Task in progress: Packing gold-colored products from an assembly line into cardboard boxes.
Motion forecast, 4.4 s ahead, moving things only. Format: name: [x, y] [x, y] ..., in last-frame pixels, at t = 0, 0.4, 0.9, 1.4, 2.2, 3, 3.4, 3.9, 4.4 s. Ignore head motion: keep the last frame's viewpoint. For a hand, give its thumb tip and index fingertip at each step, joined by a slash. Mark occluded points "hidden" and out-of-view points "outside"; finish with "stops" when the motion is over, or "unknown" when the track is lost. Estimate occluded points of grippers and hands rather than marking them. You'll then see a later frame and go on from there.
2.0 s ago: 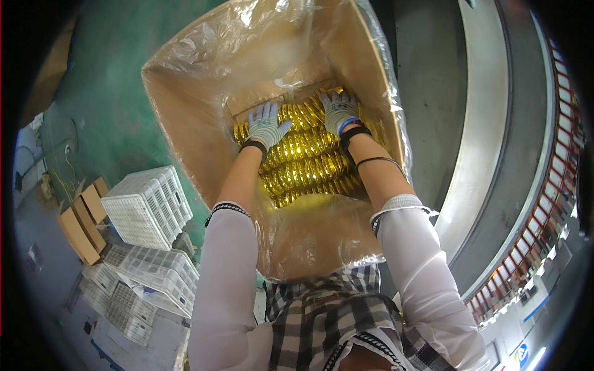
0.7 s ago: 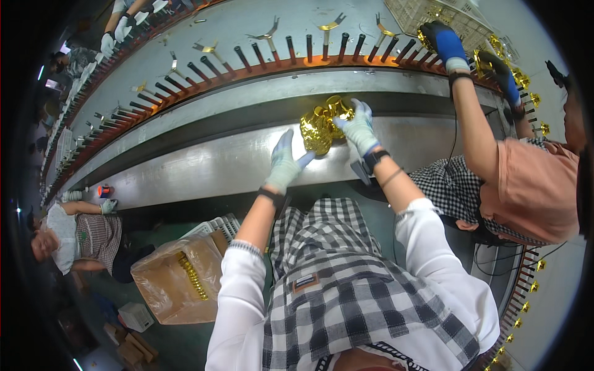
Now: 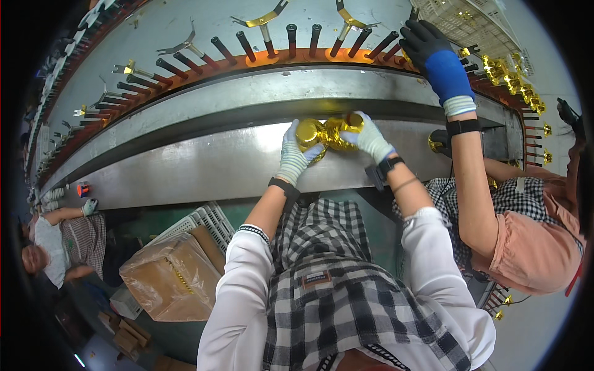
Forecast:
stack of shiny gold cups: [344, 131] [337, 173] [337, 183] [317, 112] [354, 189] [233, 231] [177, 187] [199, 178] [188, 192]
stack of shiny gold cups: [310, 137] [305, 143] [305, 143] [317, 151] [314, 200] [198, 234] [184, 222] [198, 205] [181, 228]
left hand: [319, 148]/[292, 123] [289, 180]/[275, 170] [304, 174]/[320, 169] [295, 159]/[306, 164] [289, 195]/[307, 190] [179, 223]/[189, 215] [172, 237]/[181, 232] [183, 229]/[183, 233] [193, 203]/[179, 201]
right hand: [338, 135]/[345, 118] [337, 191]/[341, 174] [346, 201]/[352, 167] [314, 111]/[313, 96] [360, 185]/[352, 173] [229, 249]/[223, 211] [148, 188]/[153, 185] [189, 167]/[201, 167] [197, 196]/[184, 185]

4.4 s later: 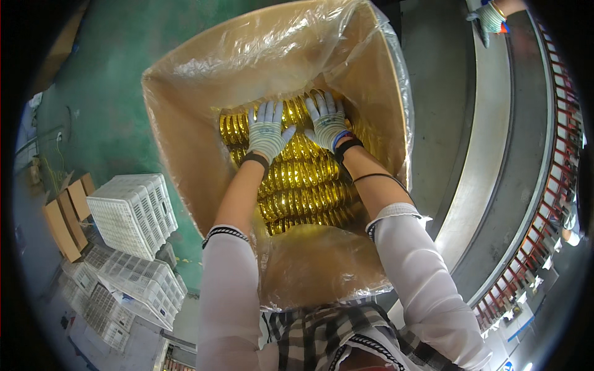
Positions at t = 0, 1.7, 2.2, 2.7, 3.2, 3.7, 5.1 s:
right hand: [306, 128]/[308, 98] [379, 301]/[375, 299] [392, 300]/[390, 295] [383, 299]/[380, 296] [385, 299]/[383, 295] [385, 299]/[381, 295] [384, 277]/[383, 267]

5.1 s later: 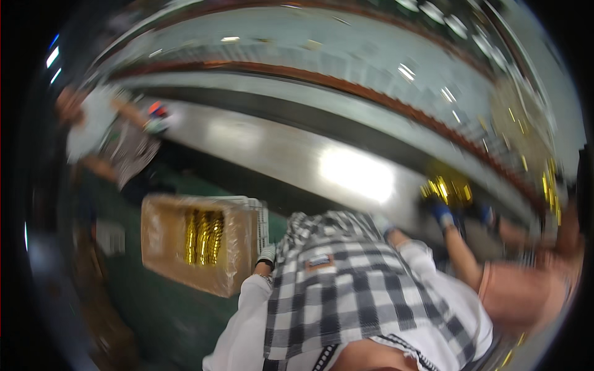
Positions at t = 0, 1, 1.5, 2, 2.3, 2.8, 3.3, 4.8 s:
stack of shiny gold cups: [459, 192] [400, 117] [404, 127] [395, 152] [375, 183] [383, 167] [355, 171] [207, 201]
stack of shiny gold cups: [435, 189] [435, 189] [372, 134] [351, 166] [351, 166] [351, 166] [339, 184] [210, 206]
left hand: [282, 245]/[279, 246] [378, 147]/[363, 122] [381, 140]/[370, 121] [353, 180]/[339, 151] [345, 191]/[353, 195] [354, 171]/[354, 164] [322, 180]/[335, 181] [226, 202]/[228, 195]
right hand: [376, 221]/[373, 216] [394, 134]/[403, 117] [394, 132]/[402, 124] [381, 168]/[389, 156] [367, 204]/[375, 188] [382, 163]/[384, 142] [357, 172]/[359, 151] [210, 200]/[212, 184]

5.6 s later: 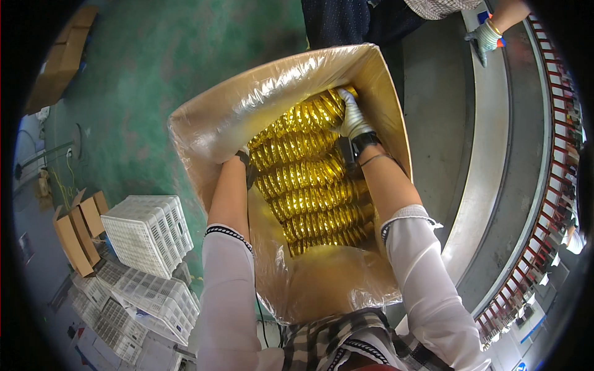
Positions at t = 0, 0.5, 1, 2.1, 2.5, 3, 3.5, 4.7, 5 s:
stack of shiny gold cups: [323, 109] [306, 115] [321, 112] [321, 112] [321, 112] hidden hidden hidden hidden
left hand: [252, 134]/[247, 124] [257, 135]/[250, 124] [290, 128]/[274, 114] [276, 251]/[261, 235] [303, 238]/[285, 206] [340, 246]/[332, 231] [292, 249]/[286, 244] [277, 262]/[276, 259] [273, 267]/[269, 265]
right hand: [342, 88]/[332, 95] [313, 100]/[318, 82] [313, 133]/[312, 108] [359, 253]/[365, 239] [379, 292]/[380, 284] [394, 295]/[392, 288] [362, 301]/[358, 297] [376, 286]/[375, 283] [368, 296]/[369, 293]

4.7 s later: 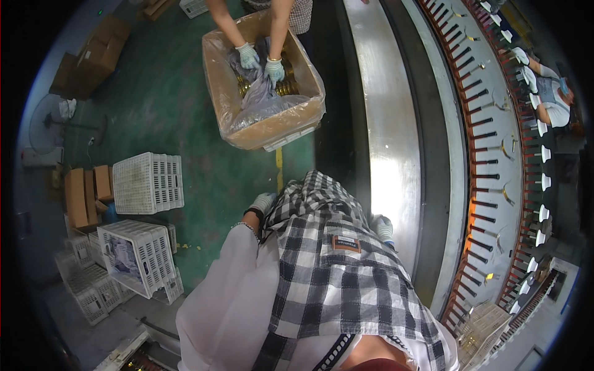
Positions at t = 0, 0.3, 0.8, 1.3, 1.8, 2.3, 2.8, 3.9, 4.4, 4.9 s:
stack of shiny gold cups: [429, 316] [429, 316] [429, 316] [429, 316] [429, 316] [429, 316] [429, 316] [461, 177] [438, 175] [409, 197]
stack of shiny gold cups: [462, 223] [462, 223] [462, 223] [462, 223] [462, 223] [462, 223] [462, 223] [425, 155] [397, 146] [397, 146]
left hand: [283, 195]/[283, 196] [279, 199]/[278, 203] [279, 185]/[277, 189] [281, 181]/[278, 184] [281, 181]/[277, 184] [290, 175]/[287, 178] [310, 174]/[307, 174] [447, 165]/[446, 151] [408, 154]/[406, 130] [408, 176]/[410, 186]
right hand: [384, 222]/[383, 221] [375, 226]/[377, 225] [373, 219]/[375, 219] [375, 219]/[376, 220] [374, 218]/[373, 218] [383, 218]/[383, 218] [415, 206]/[421, 204] [450, 173]/[463, 171] [432, 176]/[444, 168] [421, 198]/[432, 192]

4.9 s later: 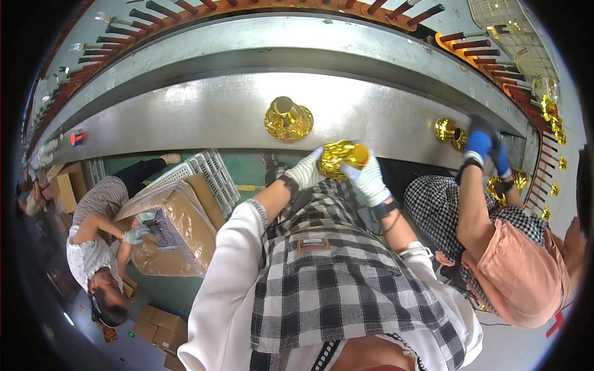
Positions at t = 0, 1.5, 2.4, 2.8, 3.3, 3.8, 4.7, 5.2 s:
stack of shiny gold cups: [343, 159] [272, 153] [239, 188] [164, 168] [201, 168] [230, 181] [224, 158] [180, 177]
stack of shiny gold cups: [288, 119] [274, 172] [224, 200] [185, 182] [219, 197] [240, 211] [228, 180] [211, 211]
left hand: [320, 144]/[334, 147] [255, 162]/[271, 154] [186, 210]/[199, 195] [172, 186]/[176, 176] [209, 204]/[217, 199] [222, 217]/[226, 223] [229, 181]/[209, 175] [196, 202]/[190, 206]
right hand: [341, 167]/[353, 143] [245, 180]/[247, 150] [240, 176]/[241, 148] [134, 186]/[138, 173] [179, 159]/[186, 160] [231, 151]/[238, 158] [259, 109]/[247, 106] [195, 165]/[194, 155]

